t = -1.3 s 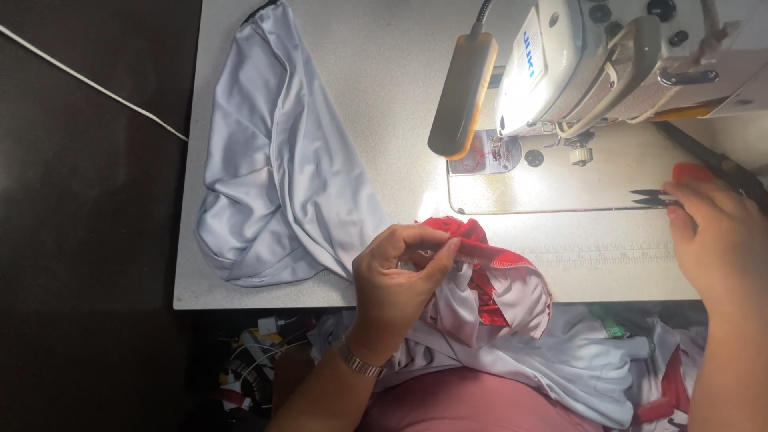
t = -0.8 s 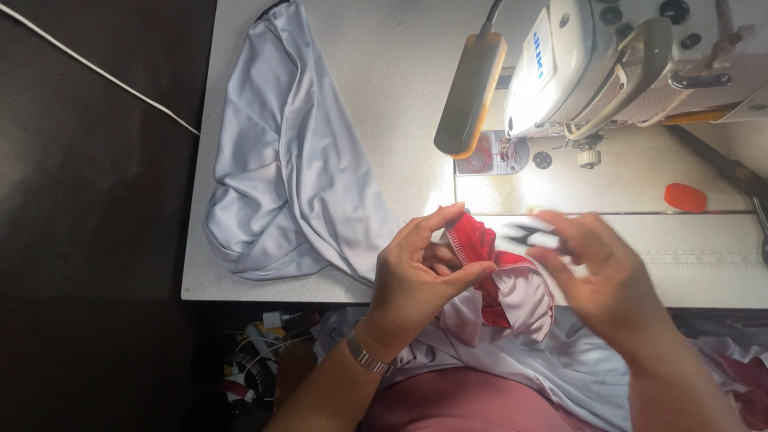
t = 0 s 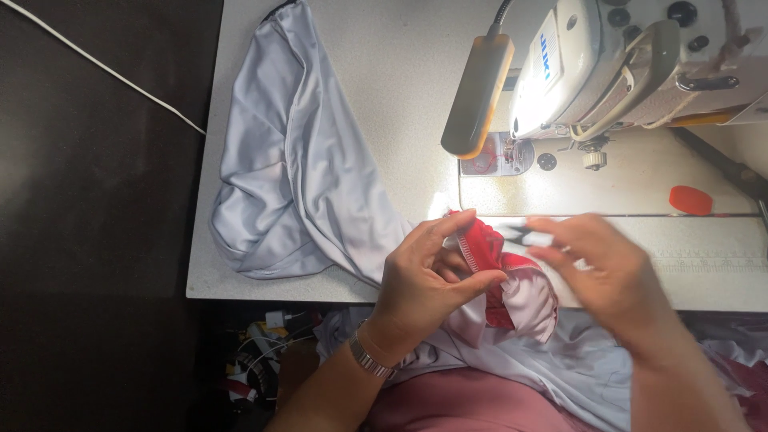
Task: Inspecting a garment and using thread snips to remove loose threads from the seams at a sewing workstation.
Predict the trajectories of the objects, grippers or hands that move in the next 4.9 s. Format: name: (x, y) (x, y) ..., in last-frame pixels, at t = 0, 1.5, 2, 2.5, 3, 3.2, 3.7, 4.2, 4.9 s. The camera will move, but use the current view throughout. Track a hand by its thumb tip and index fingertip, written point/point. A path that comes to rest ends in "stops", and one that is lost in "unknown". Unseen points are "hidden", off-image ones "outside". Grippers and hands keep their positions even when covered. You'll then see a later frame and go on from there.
white garment with red trim: (492, 298) (418, 299) (435, 297) (462, 284) (463, 281) (463, 283) (464, 290) (469, 286) (465, 296)
red thread snips: (542, 239) (620, 209) stops
left hand: (500, 280)/(473, 216) (394, 243)/(391, 253) (432, 263)/(395, 256) (466, 229)/(425, 231) (466, 227)/(430, 229) (485, 237)/(445, 234) (486, 247)/(448, 244) (471, 239)/(434, 239) (490, 236)/(445, 244)
right hand: (534, 258)/(531, 224) (623, 240)/(625, 213) (493, 270)/(482, 277) (518, 248)/(505, 262) (521, 245)/(513, 255) (499, 238)/(500, 227) (489, 243)/(493, 244) (524, 235)/(529, 237) (491, 246)/(498, 252)

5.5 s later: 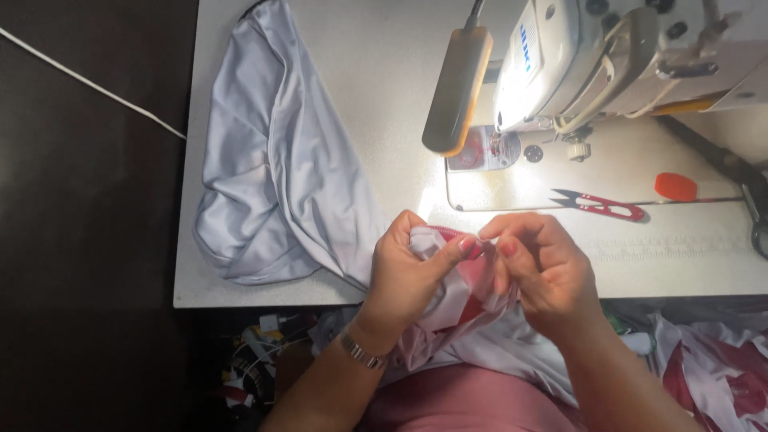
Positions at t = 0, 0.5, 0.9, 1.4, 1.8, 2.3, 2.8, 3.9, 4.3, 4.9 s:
white garment with red trim: (456, 298) (416, 292) (419, 286) (421, 293) (435, 294) (442, 303) (449, 289) (466, 309) (445, 306) (451, 295)
left hand: (473, 238)/(439, 244) (418, 229)/(370, 240) (391, 220)/(351, 224) (387, 230)/(408, 213) (430, 239)/(437, 224) (455, 254)/(444, 207) (417, 253)/(448, 230) (470, 259)/(471, 262) (444, 257)/(442, 241) (451, 242)/(435, 226)
right hand: (505, 244)/(487, 237) (562, 218)/(558, 201) (494, 254)/(480, 257) (491, 267)/(476, 265) (477, 261)/(475, 243) (469, 242)/(468, 244) (560, 215)/(557, 206) (498, 260)/(495, 261) (505, 265)/(518, 229) (482, 255)/(471, 257)

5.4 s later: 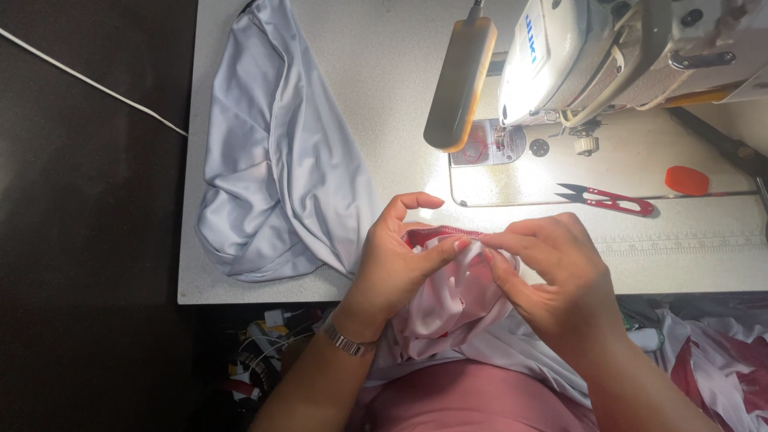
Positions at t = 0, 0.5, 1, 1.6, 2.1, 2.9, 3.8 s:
left hand: (466, 243)/(442, 206) (475, 261)/(460, 221) (464, 252)/(445, 215) (470, 255)/(449, 217) (476, 253)/(459, 223) (461, 262)/(458, 214) (452, 255)/(450, 274)
right hand: (493, 252)/(485, 239) (483, 258)/(483, 255) (509, 247)/(508, 244) (505, 249)/(503, 255) (493, 261)/(501, 260) (508, 262)/(503, 268) (495, 273)/(491, 260)

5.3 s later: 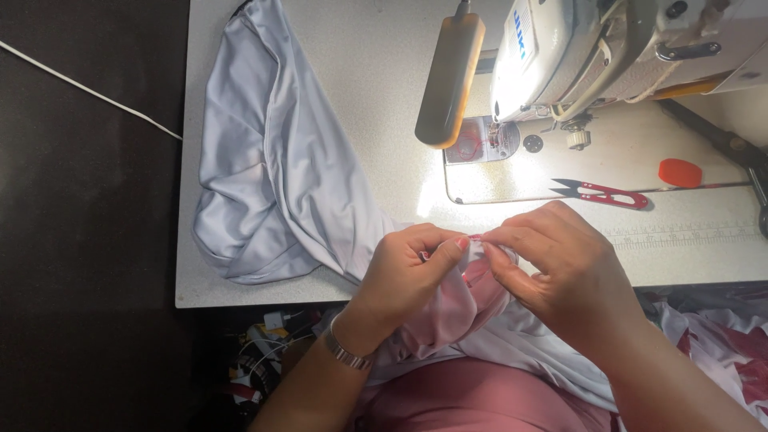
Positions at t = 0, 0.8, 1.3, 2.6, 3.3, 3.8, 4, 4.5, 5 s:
white garment with red trim: (458, 300) (465, 300) (466, 301) (464, 311) (433, 304) (435, 297) (437, 300) (439, 302) (441, 306)
left hand: (464, 242)/(476, 247) (473, 247)/(482, 257) (475, 250)/(475, 258) (486, 266)/(488, 264) (431, 277)/(426, 263) (434, 256)/(435, 253) (441, 263)/(446, 251) (428, 249)/(435, 251) (441, 254)/(434, 257)
right hand: (489, 245)/(486, 244) (502, 244)/(502, 252) (507, 234)/(510, 237) (486, 282)/(489, 283) (482, 265)/(477, 277) (490, 245)/(488, 239) (522, 240)/(520, 257) (483, 265)/(482, 259) (466, 264)/(459, 256)

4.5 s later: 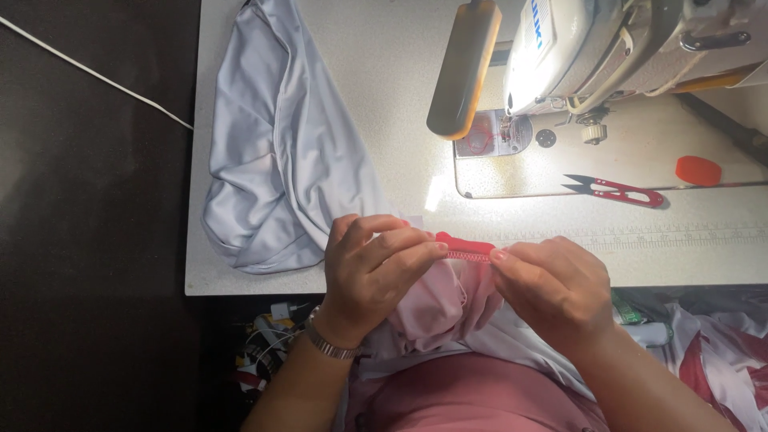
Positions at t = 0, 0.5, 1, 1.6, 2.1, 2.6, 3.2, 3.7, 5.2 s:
white garment with red trim: (446, 298) (449, 301) (450, 297) (450, 298) (452, 300) (454, 305) (459, 302) (457, 302) (422, 291)
left hand: (437, 244)/(444, 246) (449, 249)/(442, 252) (433, 243)/(436, 241) (454, 229)/(450, 219) (439, 244)/(430, 236) (450, 252)/(449, 251) (456, 255)/(450, 253) (453, 251)/(450, 250) (362, 225)/(373, 219)
right hand: (492, 261)/(491, 255) (475, 260)/(468, 252) (496, 257)/(490, 249) (461, 250)/(474, 232) (485, 274)/(484, 265) (476, 253)/(468, 249) (482, 255)/(486, 268) (479, 257)/(475, 251) (612, 230)/(620, 237)

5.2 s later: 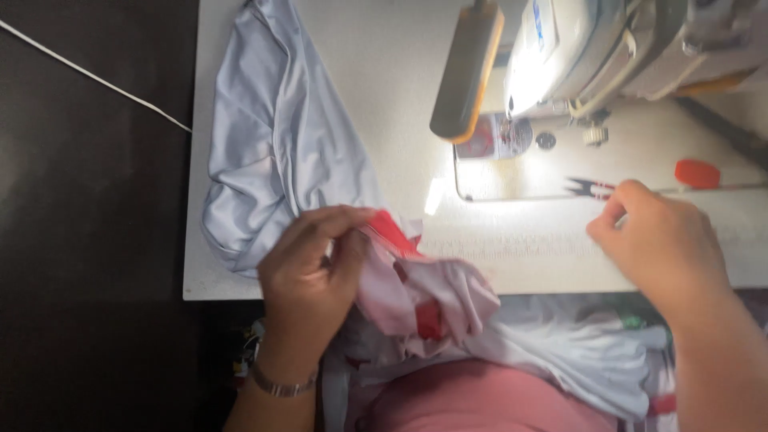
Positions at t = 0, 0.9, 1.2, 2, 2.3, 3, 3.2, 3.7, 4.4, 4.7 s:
white garment with red trim: (420, 288) (452, 273) (449, 274) (461, 282) (467, 289) (438, 281) (430, 285) (440, 270) (458, 279) (459, 285)
red thread snips: (606, 191) (606, 191) (606, 191) (606, 191) (606, 191) (642, 160) stops
left hand: (358, 222)/(370, 215) (456, 227)/(428, 202) (464, 224)/(432, 195) (473, 233)/(441, 210) (497, 255)/(465, 202) (421, 252)/(398, 196) (427, 255)/(411, 204) (405, 223)/(411, 209) (447, 217)/(436, 186) (464, 227)/(458, 195)
right hand: (612, 224)/(620, 230) (495, 237)/(492, 239) (498, 226)/(503, 210) (521, 234)/(516, 237) (504, 232)/(503, 226) (568, 197)/(567, 189) (474, 276)/(450, 259) (505, 227)/(501, 220) (489, 233)/(487, 217) (473, 222)/(474, 221)

